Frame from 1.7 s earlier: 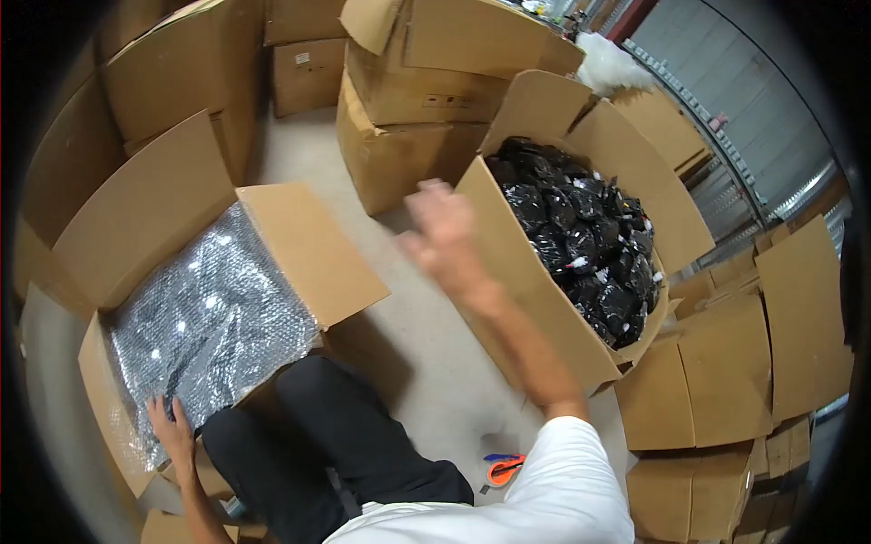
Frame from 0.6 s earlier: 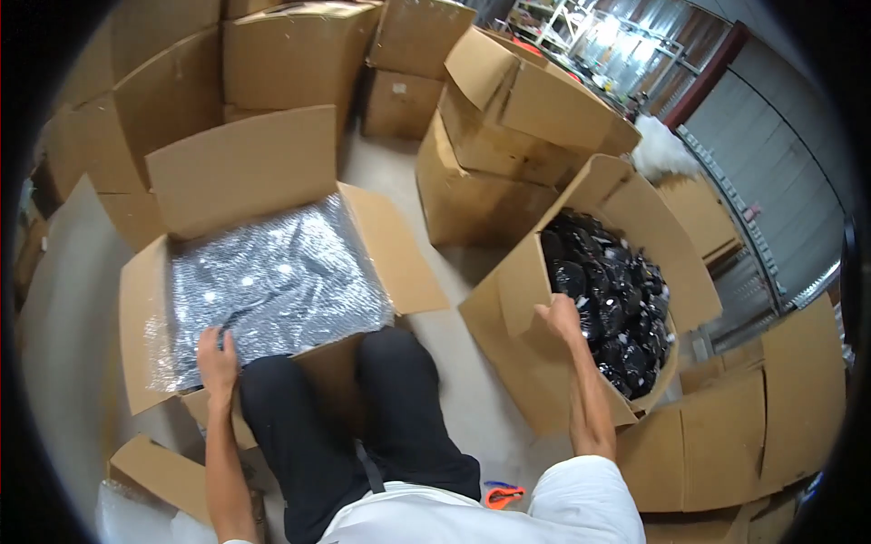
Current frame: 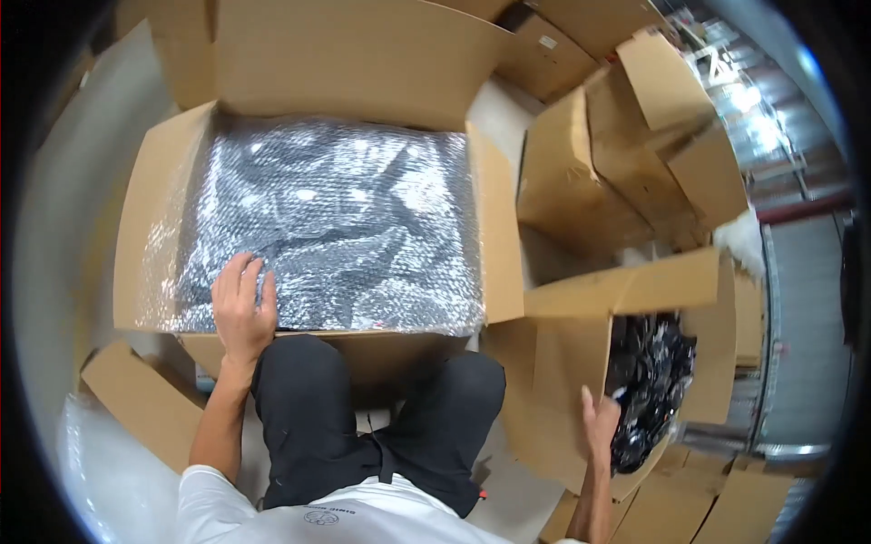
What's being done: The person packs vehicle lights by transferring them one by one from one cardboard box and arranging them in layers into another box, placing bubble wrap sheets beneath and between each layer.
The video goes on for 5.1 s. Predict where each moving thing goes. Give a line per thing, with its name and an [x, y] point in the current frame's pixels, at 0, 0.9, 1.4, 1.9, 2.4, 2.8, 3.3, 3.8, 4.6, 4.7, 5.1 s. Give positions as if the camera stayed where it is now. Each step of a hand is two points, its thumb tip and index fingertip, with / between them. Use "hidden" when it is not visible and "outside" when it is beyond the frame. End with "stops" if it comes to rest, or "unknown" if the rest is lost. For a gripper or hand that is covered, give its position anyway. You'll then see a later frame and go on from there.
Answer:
black plastic-wrapped vehicle light: hidden hidden hidden hidden hidden hidden hidden [683, 422] [461, 386] [411, 327] [459, 299]
black plastic-wrapped vehicle light: hidden hidden hidden hidden hidden hidden [669, 369] [700, 385] [471, 331] [446, 276] [442, 256]
left hand: [267, 276]/[257, 261] outside [358, 304]/[330, 326] [378, 315]/[348, 328] [379, 318]/[352, 329] [385, 319]/[359, 330] [397, 328]/[370, 336] [404, 337]/[386, 342] [438, 267]/[451, 276] [366, 231]/[396, 245] [396, 275]/[407, 258]
right hand: [585, 389]/[587, 390] [573, 321]/[583, 331] [645, 416]/[663, 412] [641, 396]/[654, 388] [649, 389]/[673, 378] [671, 383]/[676, 378] [655, 388]/[657, 388] [713, 391]/[712, 393] [527, 315]/[552, 243] [564, 274]/[568, 233] [487, 266]/[481, 230]

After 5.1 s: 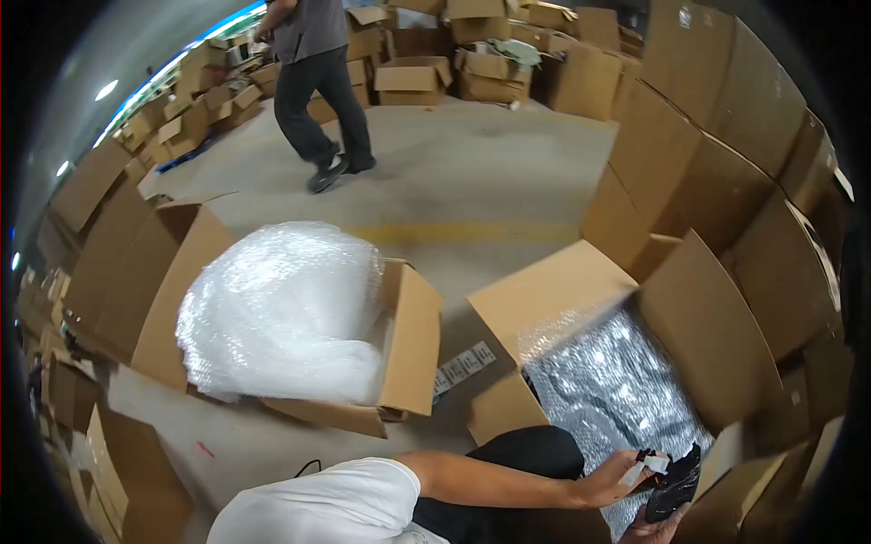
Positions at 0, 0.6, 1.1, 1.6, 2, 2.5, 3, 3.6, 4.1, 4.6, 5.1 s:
black plastic-wrapped vehicle light: [670, 500] [654, 343] [617, 316] [625, 319] [619, 315] stops
black plastic-wrapped vehicle light: [680, 476] [613, 483] [626, 433] [633, 418] [623, 392] [635, 352] [644, 357] stops
black plastic-wrapped vehicle light: hidden hidden hidden hidden hidden hidden hidden hidden hidden [701, 533] [689, 398]
left hand: [657, 466]/[662, 465] [635, 409]/[640, 454] [610, 362]/[635, 395] [603, 353]/[629, 376] [585, 350]/[616, 363] [610, 369]/[617, 383] [602, 373]/[605, 381] [606, 390]/[606, 396] [621, 489]/[633, 473] outside/[682, 528] [663, 449]/[654, 441]
right hand: [674, 505]/[683, 488] [672, 349]/[659, 344] [628, 321]/[622, 336] [630, 335]/[635, 344] [652, 413]/[638, 403] [651, 356]/[649, 364] [651, 459]/[670, 447] unknown

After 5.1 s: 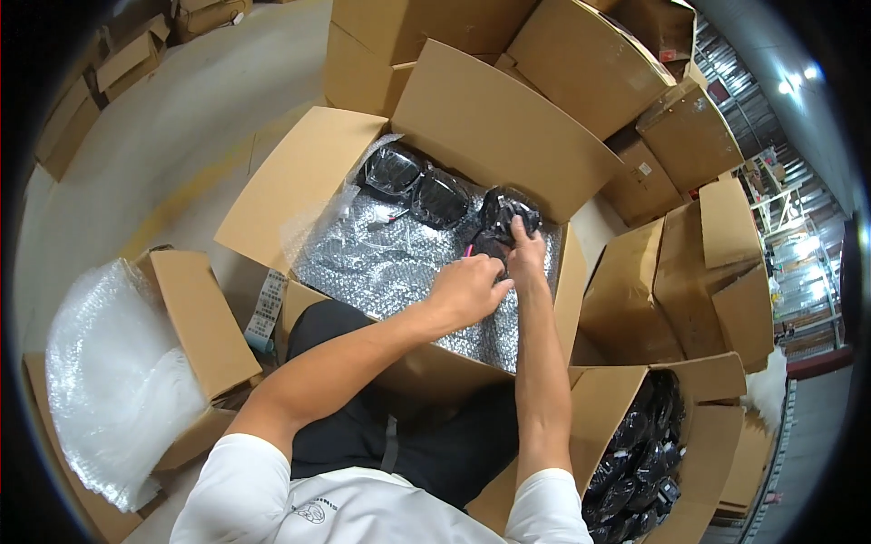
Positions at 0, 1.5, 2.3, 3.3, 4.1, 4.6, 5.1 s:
black plastic-wrapped vehicle light: [508, 218] [484, 220] stops
left hand: [505, 284]/[490, 278] [486, 288]/[482, 281] [479, 295]/[476, 289] [508, 316]/[499, 305] [415, 253]/[381, 193] [403, 271]/[390, 233] [369, 218]/[359, 221]
right hand: [509, 219]/[507, 221] [642, 410]/[660, 417] [652, 404]/[677, 395] [619, 275]/[626, 265] [430, 234]/[434, 190] [417, 269]/[407, 211] [437, 227]/[441, 180]

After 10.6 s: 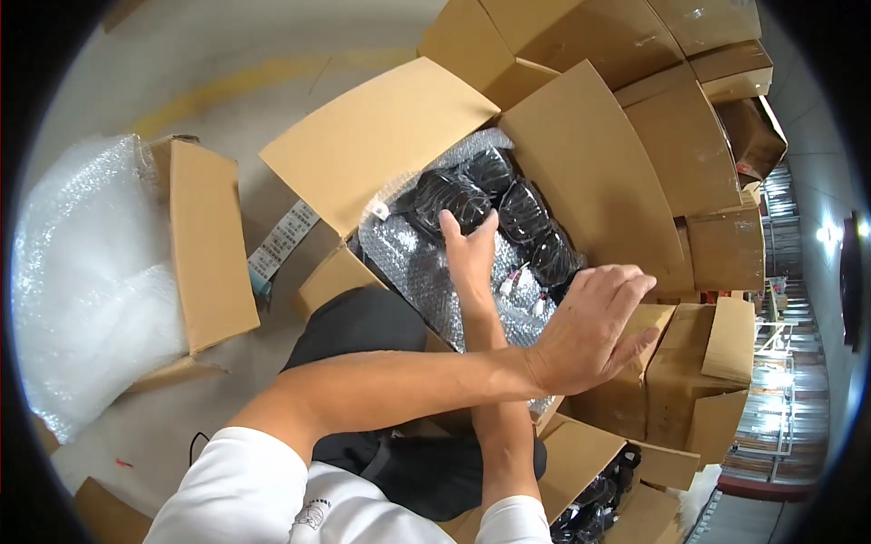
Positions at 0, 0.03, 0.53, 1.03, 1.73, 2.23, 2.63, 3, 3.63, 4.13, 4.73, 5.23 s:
black plastic-wrapped vehicle light: hidden hidden [605, 490] [605, 490] [600, 500] [667, 459] [625, 373] [630, 338] [486, 240] [483, 250] stops
black plastic-wrapped vehicle light: hidden hidden hidden hidden hidden [621, 500] [605, 318] [637, 263] [660, 293] [661, 308] [601, 373] [531, 303]
left hand: [657, 333]/[653, 280] [658, 334]/[654, 281] [639, 293]/[633, 259] [633, 344]/[631, 313] [629, 385]/[627, 356] [625, 426]/[614, 406] [604, 313]/[596, 317] [648, 281]/[632, 266] [664, 331]/[659, 276] [663, 331]/[642, 312] [635, 311]/[596, 297] [617, 267]/[597, 262]
right hand: [452, 208]/[476, 205] [450, 212]/[483, 204] [526, 331]/[545, 319] [610, 471]/[604, 475] [612, 489]/[607, 488] [656, 465]/[650, 459] [656, 382]/[638, 355] [648, 352]/[634, 329] [499, 262]/[520, 257] [507, 273]/[530, 263] [621, 369]/[606, 339] [541, 296]/[527, 298]

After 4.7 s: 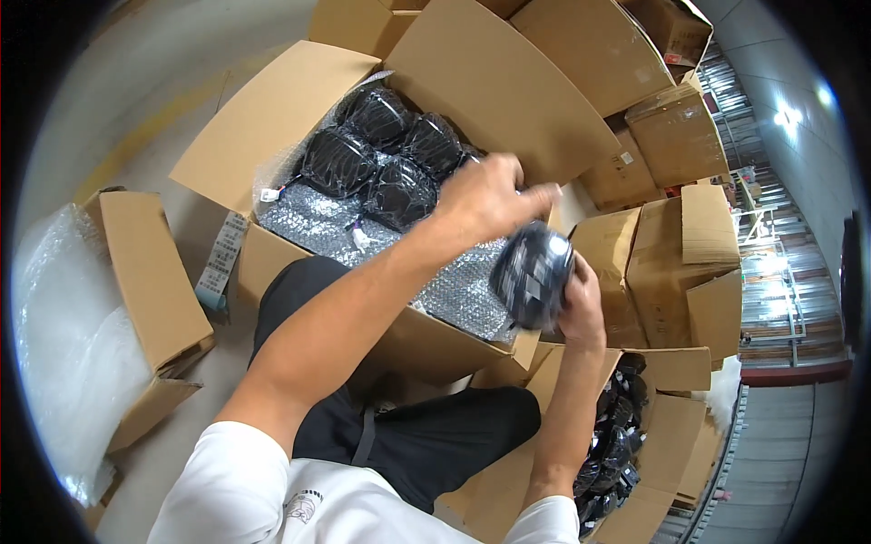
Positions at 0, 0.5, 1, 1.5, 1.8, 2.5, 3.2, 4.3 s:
black plastic-wrapped vehicle light: [532, 275] [457, 233] [506, 253] stops
black plastic-wrapped vehicle light: hidden hidden hidden hidden hidden [651, 395] [516, 321] [488, 275]
black plastic-wrapped vehicle light: hidden hidden hidden hidden hidden [689, 393] [559, 260] [497, 175]
left hand: [559, 200]/[514, 201] [524, 161]/[505, 166] [515, 206]/[498, 201] [535, 270]/[527, 262] [527, 288]/[524, 274] [592, 522]/[608, 505] [551, 284]/[576, 254] [471, 126]/[466, 121]
right hand: [572, 272]/[548, 246] [473, 225]/[462, 233] [513, 280]/[533, 268] [593, 372]/[624, 370] [597, 359]/[608, 357] [706, 411]/[701, 410] [567, 271]/[567, 267] [480, 299]/[503, 260]

